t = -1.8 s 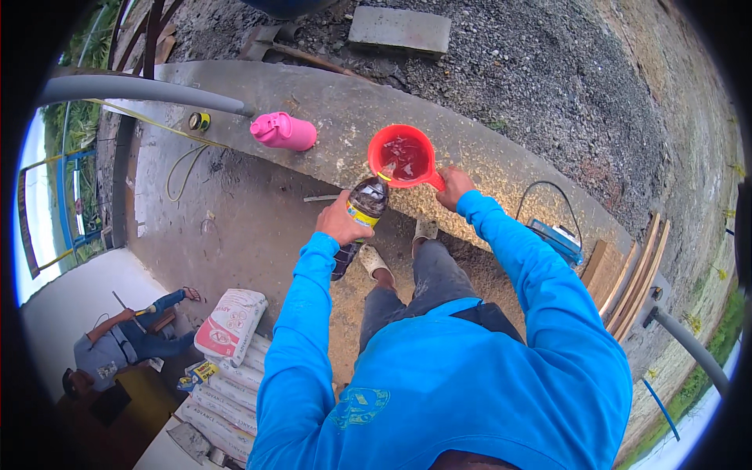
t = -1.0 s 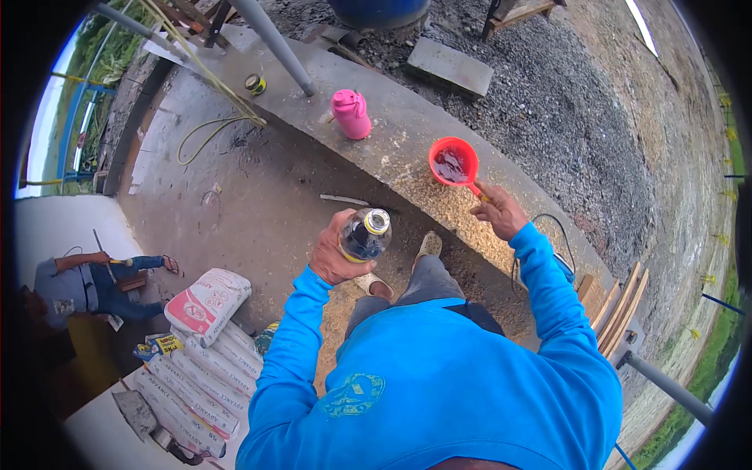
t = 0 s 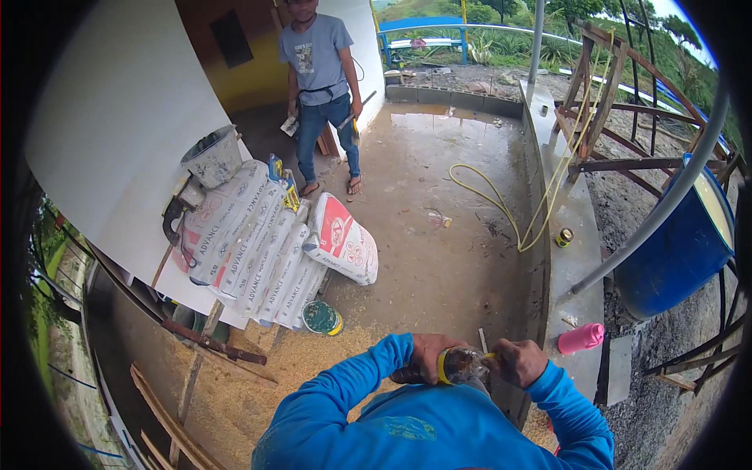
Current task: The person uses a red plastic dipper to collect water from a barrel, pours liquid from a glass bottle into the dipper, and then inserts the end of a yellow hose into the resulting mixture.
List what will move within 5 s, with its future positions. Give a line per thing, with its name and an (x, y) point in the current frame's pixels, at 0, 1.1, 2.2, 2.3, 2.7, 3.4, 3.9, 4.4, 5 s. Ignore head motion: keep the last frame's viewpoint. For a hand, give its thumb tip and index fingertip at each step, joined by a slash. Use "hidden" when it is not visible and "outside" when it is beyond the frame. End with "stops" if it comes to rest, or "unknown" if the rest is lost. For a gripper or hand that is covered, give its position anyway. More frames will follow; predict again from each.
yellow-labelled bottle of dark liquid: (456, 365) (509, 257) (551, 225) (568, 234) (587, 234) (592, 299) stops
yellow hose: (511, 223) (511, 223) (511, 223) (511, 223) (511, 223) (511, 223) (567, 147) (570, 97) (524, 152)
left hand: (433, 381)/(469, 361) (478, 297)/(503, 286) (511, 273)/(533, 273) (525, 284)/(546, 280) (549, 294)/(568, 291) (547, 162)/(550, 155) (596, 72)/(593, 78) (564, 19)/(567, 26) (545, 150)/(543, 164)
right hand: (490, 368)/(495, 356) (521, 280)/(526, 271) (553, 269)/(557, 278) (572, 284)/(570, 296) (577, 282)/(584, 296) (582, 347)/(584, 357) (527, 374)/(534, 389) (496, 338)/(500, 350) (584, 151)/(583, 153)

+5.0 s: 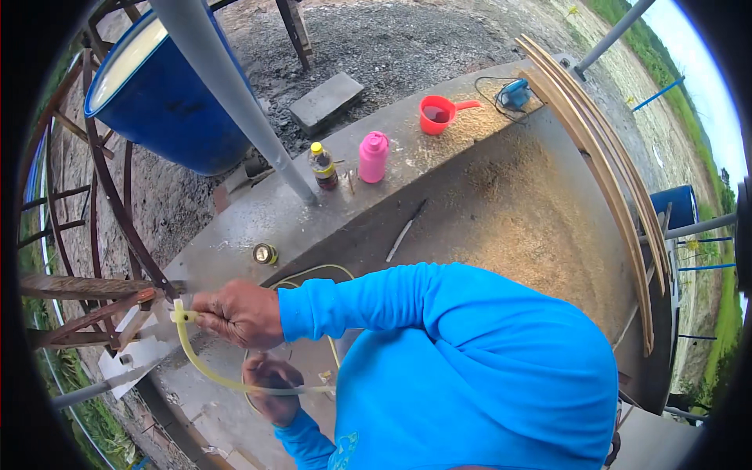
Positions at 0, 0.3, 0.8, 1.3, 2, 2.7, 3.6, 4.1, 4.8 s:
yellow hose: (235, 384) (335, 376) (344, 325) (356, 302) (407, 253) (373, 288) (381, 290) (380, 299) (456, 257)
left hand: (251, 380)/(267, 366) (286, 361)/(300, 352) (361, 354)/(361, 349) (434, 251)/(434, 250) (448, 243)/(446, 238) (402, 430)/(405, 417) (417, 317)/(417, 315) (389, 327)/(389, 327) (407, 150)/(393, 144)
right hand: (202, 321)/(200, 317) (300, 350)/(303, 344) (384, 357)/(387, 339) (468, 172)/(466, 188) (505, 134)/(500, 137) (470, 127)/(470, 124) (468, 88)/(463, 86) (458, 93)/(462, 93) (455, 119)/(456, 119)

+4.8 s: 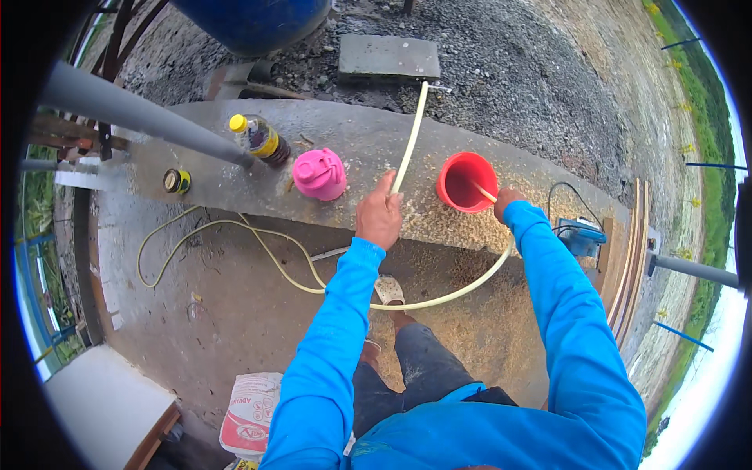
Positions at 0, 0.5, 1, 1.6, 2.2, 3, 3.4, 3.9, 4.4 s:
red plastic dipper: (468, 183) (468, 183) (468, 183) (464, 190) (498, 191) (590, 219) (601, 222) (602, 215) (599, 207)
yellow hose: (382, 307) (379, 305) (412, 310) (436, 292) (440, 298) (484, 300) (491, 294) (483, 280) (478, 267)
left hand: (398, 194)/(391, 172) (395, 161)/(394, 145) (384, 151)/(380, 140) (383, 158)/(380, 146) (390, 157)/(388, 145) (389, 147)/(390, 131) (393, 141)/(393, 127) (382, 134)/(381, 121) (379, 132)/(379, 117)
right hand: (499, 202)/(501, 202) (486, 211)/(487, 212) (475, 219)/(474, 225) (473, 210)/(485, 211) (506, 215)/(512, 230) (589, 241)/(588, 251) (596, 246)/(594, 257) (596, 238)/(592, 249) (593, 230)/(591, 243)

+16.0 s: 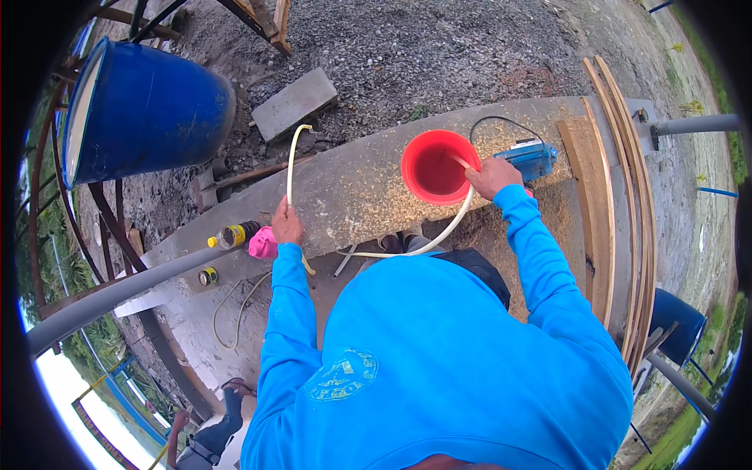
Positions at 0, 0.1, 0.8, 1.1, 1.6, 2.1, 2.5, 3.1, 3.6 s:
red plastic dipper: (441, 167) (442, 166) (543, 100) (544, 95) (535, 93) (530, 90) (529, 88) stops
yellow hose: (388, 255) (389, 254) (413, 254) (413, 248) (412, 246) stops
left hand: (290, 203)/(286, 193) (290, 202)/(286, 191) (292, 171)/(289, 161) (294, 173)/(292, 163) (294, 176)/(293, 167) (291, 177)/(290, 167) (292, 179)/(290, 170) stops
right hand: (471, 170)/(486, 174) (473, 169)/(488, 174) (586, 106)/(594, 128) (588, 99)/(600, 124) (579, 95)/(590, 117) (575, 94)/(585, 118) (573, 92)/(584, 116) (566, 96)/(575, 109) (568, 91)/(574, 106)

